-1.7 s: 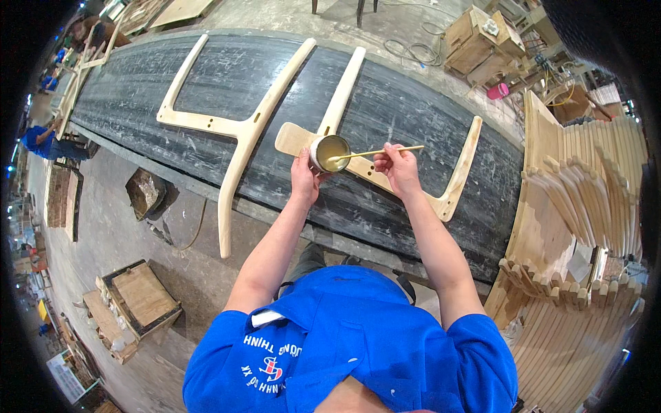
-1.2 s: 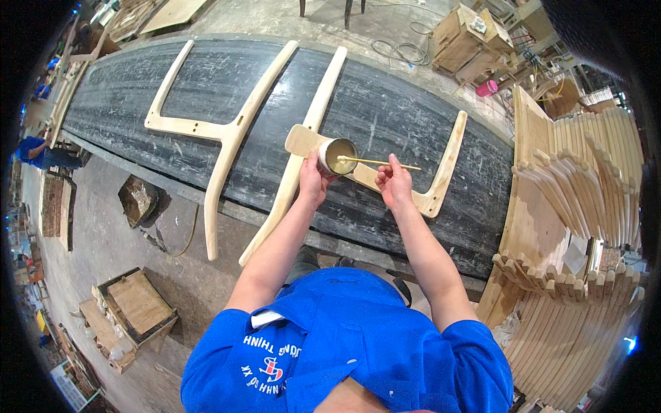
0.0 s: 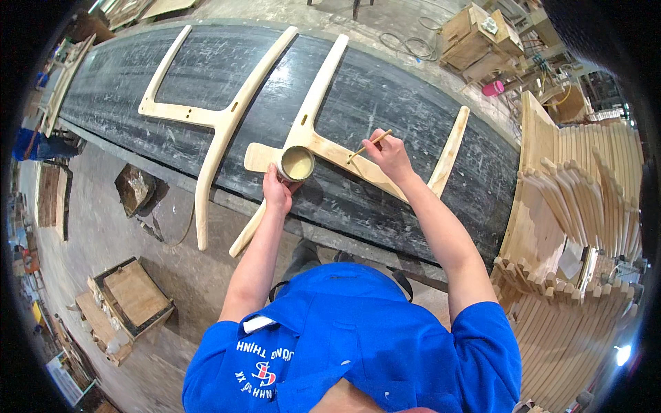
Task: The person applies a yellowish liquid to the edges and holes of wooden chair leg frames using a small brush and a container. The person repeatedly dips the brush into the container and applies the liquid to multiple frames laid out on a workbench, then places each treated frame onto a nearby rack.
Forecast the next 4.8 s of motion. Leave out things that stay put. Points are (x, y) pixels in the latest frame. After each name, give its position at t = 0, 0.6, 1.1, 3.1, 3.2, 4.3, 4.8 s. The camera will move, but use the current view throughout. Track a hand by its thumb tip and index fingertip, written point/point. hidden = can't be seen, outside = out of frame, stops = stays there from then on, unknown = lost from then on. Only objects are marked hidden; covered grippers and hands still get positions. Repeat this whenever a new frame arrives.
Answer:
glue cup with wooden paddle: (295, 163) (307, 161) (381, 165) (364, 194) (364, 195) (364, 195) (373, 194)
thin glue brush: (370, 145) (372, 150) (428, 172) (443, 202) (443, 202) (448, 194) (523, 194)
left hand: (271, 162)/(284, 158) (282, 157)/(295, 155) (359, 153)/(366, 155) (345, 187)/(351, 184) (344, 188)/(350, 185) (344, 188)/(350, 185) (351, 186)/(363, 187)
right hand: (365, 143)/(374, 145) (372, 151)/(369, 149) (434, 166)/(431, 171) (438, 200)/(445, 202) (439, 199)/(446, 201) (445, 196)/(447, 192) (530, 186)/(526, 184)

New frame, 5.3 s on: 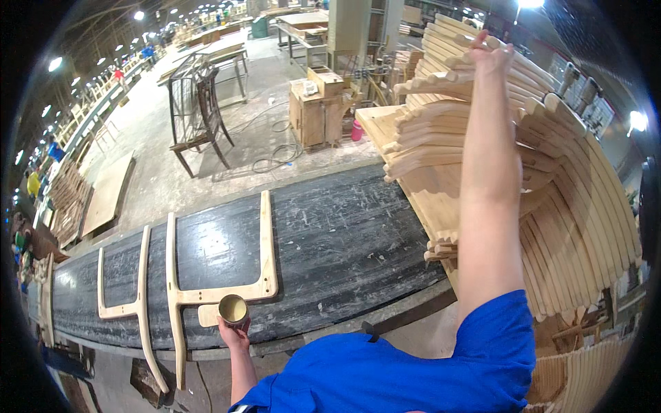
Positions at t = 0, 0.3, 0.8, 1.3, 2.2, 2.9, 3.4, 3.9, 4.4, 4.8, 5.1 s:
glue cup with wooden paddle: (232, 309) (239, 324) (244, 330) (252, 322) (266, 334) (295, 302) (305, 288) (294, 282) (283, 289) (268, 317) (272, 317)
thin glue brush: (384, 136) (428, 93) (482, 44) (474, 156) (482, 320) (431, 238) (326, 259) (329, 260) (323, 248) (305, 263) (305, 264)
wooden chair leg frame: hidden hidden (484, 33) (451, 34) (357, 236) (357, 267) stops
left hand: (216, 313)/(226, 304) (222, 332)/(230, 321) (228, 337)/(237, 327) (233, 328)/(241, 320) (247, 337)/(258, 332) (274, 302)/(280, 299) (282, 289)/(290, 288) (273, 283)/(281, 281) (263, 295)/(271, 291) (252, 324)/(259, 317) (254, 325)/(262, 317)
right hand: (504, 42)/(495, 35) (509, 37)/(500, 31) (506, 30)/(499, 29) (515, 103)/(500, 105) (475, 326)/(456, 313) (427, 233)/(426, 241) (321, 257)/(324, 263) (333, 256)/(331, 254) (321, 242)/(323, 245) (301, 264)/(306, 262) (300, 266)/(305, 263)

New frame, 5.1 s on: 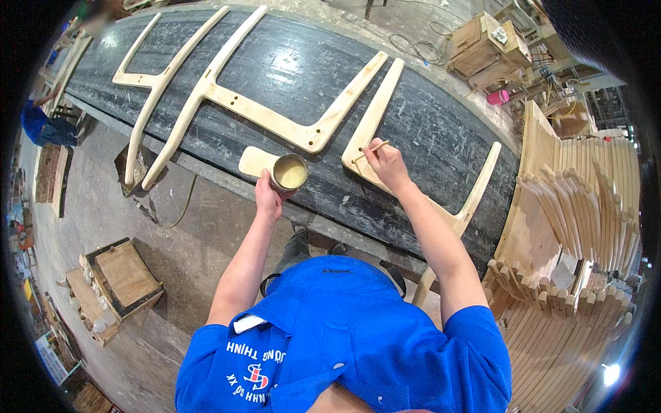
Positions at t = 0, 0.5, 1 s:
glue cup with wooden paddle: (289, 172) (296, 174) (317, 163)
thin glue brush: (372, 151) (378, 141) (391, 148)
left hand: (265, 168)/(280, 165) (272, 170)/(287, 166) (295, 153)/(303, 155)
right hand: (366, 148)/(373, 150) (372, 139)/(378, 140) (388, 153)/(386, 151)

